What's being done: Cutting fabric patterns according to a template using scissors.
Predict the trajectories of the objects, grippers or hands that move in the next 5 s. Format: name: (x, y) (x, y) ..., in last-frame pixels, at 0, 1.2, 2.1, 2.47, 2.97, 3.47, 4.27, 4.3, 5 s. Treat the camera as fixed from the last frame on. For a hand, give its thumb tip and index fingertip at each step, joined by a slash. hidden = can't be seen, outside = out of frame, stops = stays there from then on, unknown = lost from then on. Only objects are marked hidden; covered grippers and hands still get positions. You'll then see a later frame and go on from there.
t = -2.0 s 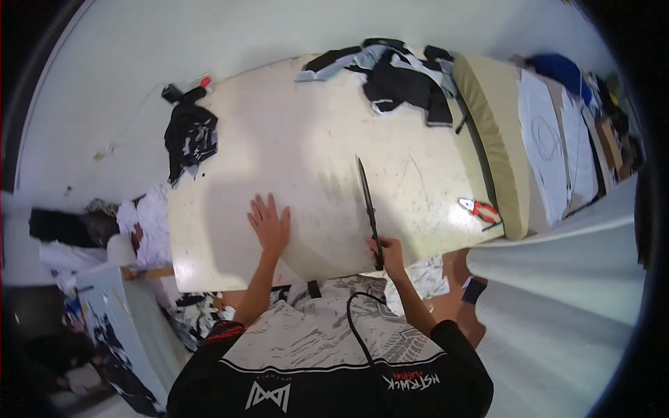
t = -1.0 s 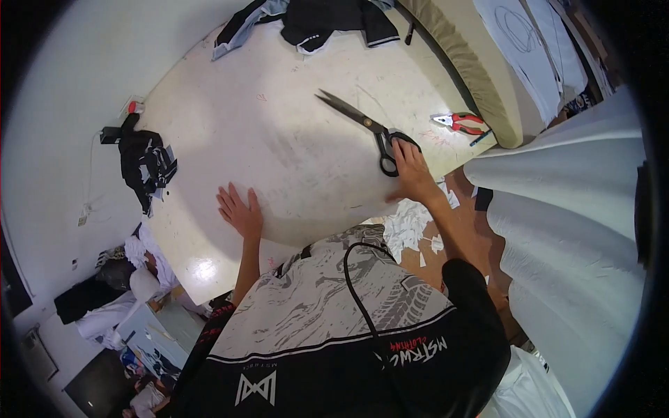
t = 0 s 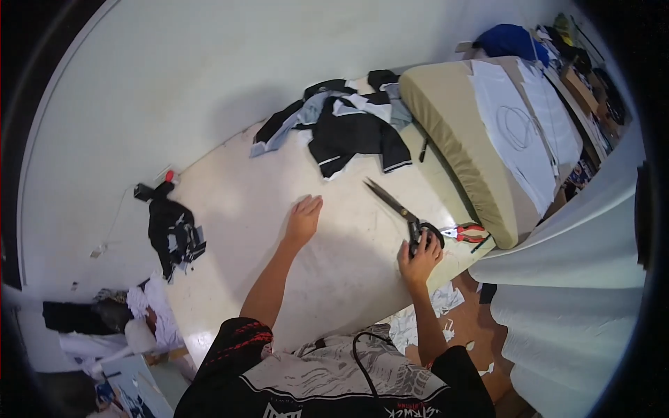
large black tailor's scissors: (408, 215) (398, 226) stops
black logo-printed fabric panel with white margin: (353, 137) (264, 122) (252, 356) (282, 326) (247, 385) (249, 387) (209, 381) (210, 384) (202, 302)
gray-blue fabric panel with white edges: hidden hidden (301, 227) (301, 227) (310, 210) (270, 219) (241, 217) stops
left hand: (318, 212)/(321, 202) (308, 279)/(284, 260) (205, 289)/(191, 273) (225, 356)/(238, 362) (184, 381)/(202, 382) (197, 362)/(207, 351) (143, 346)/(154, 321) (159, 341)/(170, 320) (88, 291)/(94, 293)
right hand: (407, 243)/(426, 230) outside (159, 302)/(146, 285) (325, 249)/(324, 237) (314, 232)/(305, 213) (250, 141)/(253, 128) (204, 329)/(180, 310) (199, 343)/(174, 325) (239, 170)/(230, 164)

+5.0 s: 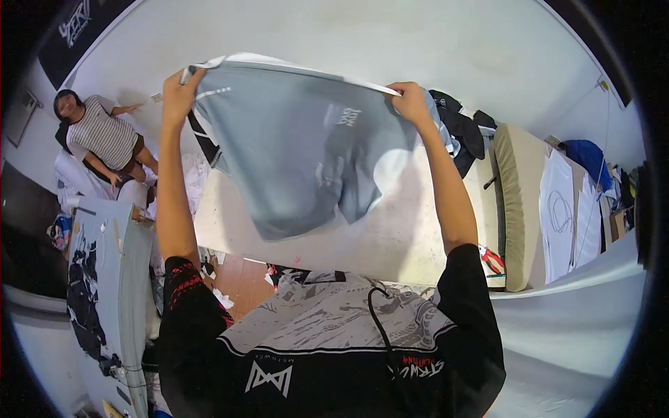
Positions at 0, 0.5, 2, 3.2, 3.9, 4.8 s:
black logo-printed fabric panel with white margin: (303, 146) (293, 130) (313, 216) (334, 243) (335, 199) (344, 200)
left hand: (202, 72)/(200, 80) (146, 146)/(147, 142) (342, 201)/(335, 177) (262, 244)/(253, 224) (273, 182)/(257, 164) (254, 187)/(234, 176)
right hand: (390, 93)/(385, 85) (448, 139)/(440, 117) (359, 214)/(359, 205) (398, 263)/(409, 235) (394, 202)/(401, 178) (455, 251)/(467, 241)

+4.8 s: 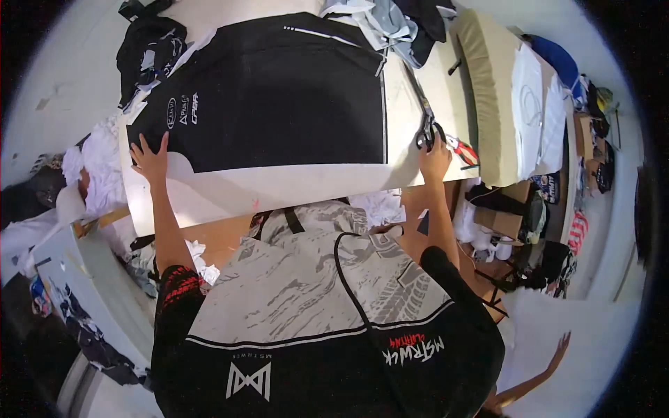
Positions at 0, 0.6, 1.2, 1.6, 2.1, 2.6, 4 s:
large black tailor's scissors: (426, 109) (412, 147) (367, 176) (361, 178) (355, 178) (354, 179) (339, 179)
black logo-printed fabric panel with white margin: (277, 104) (251, 111) (263, 139) (271, 140) (275, 140) (280, 142) (284, 139)
left hand: (166, 135)/(141, 134) (238, 174)/(223, 166) (309, 185)/(316, 188) (307, 185)/(312, 185) (302, 185)/(307, 183) (304, 186)/(309, 185) (308, 187)/(313, 186)
right hand: (424, 143)/(437, 132) (421, 172)/(423, 178) (398, 187)/(411, 187) (389, 193)/(402, 189) (384, 192)/(397, 188) (383, 192)/(394, 187) (366, 193)/(381, 187)

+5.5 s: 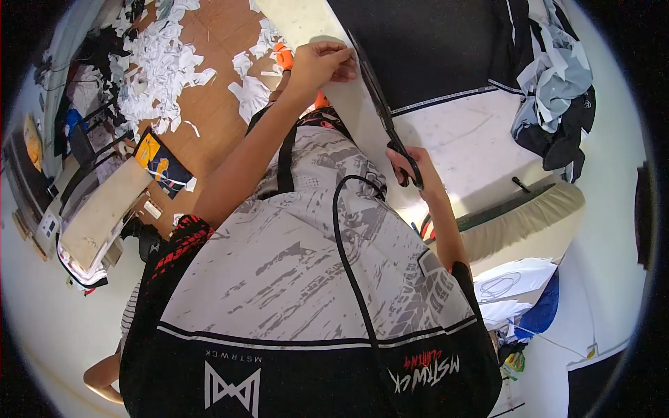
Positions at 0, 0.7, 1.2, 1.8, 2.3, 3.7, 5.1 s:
large black tailor's scissors: (384, 113) (378, 101) (377, 92) (376, 73) (374, 59) (392, 104) (393, 109)
black logo-printed fabric panel with white margin: (423, 47) (427, 47) (427, 44) (433, 37) (434, 28) (448, 19) (455, 33)
left hand: (349, 51)/(350, 54) (346, 53)/(350, 54) (349, 56)/(351, 58) (358, 65)/(358, 68) (364, 74)/(364, 76) (355, 25)/(351, 27) (349, 35)/(351, 40)
right hand: (385, 151)/(398, 169) (377, 137)/(392, 156) (375, 131)/(390, 148) (378, 111)/(393, 129) (376, 94)/(392, 116) (400, 150)/(413, 168) (393, 148)/(404, 166)

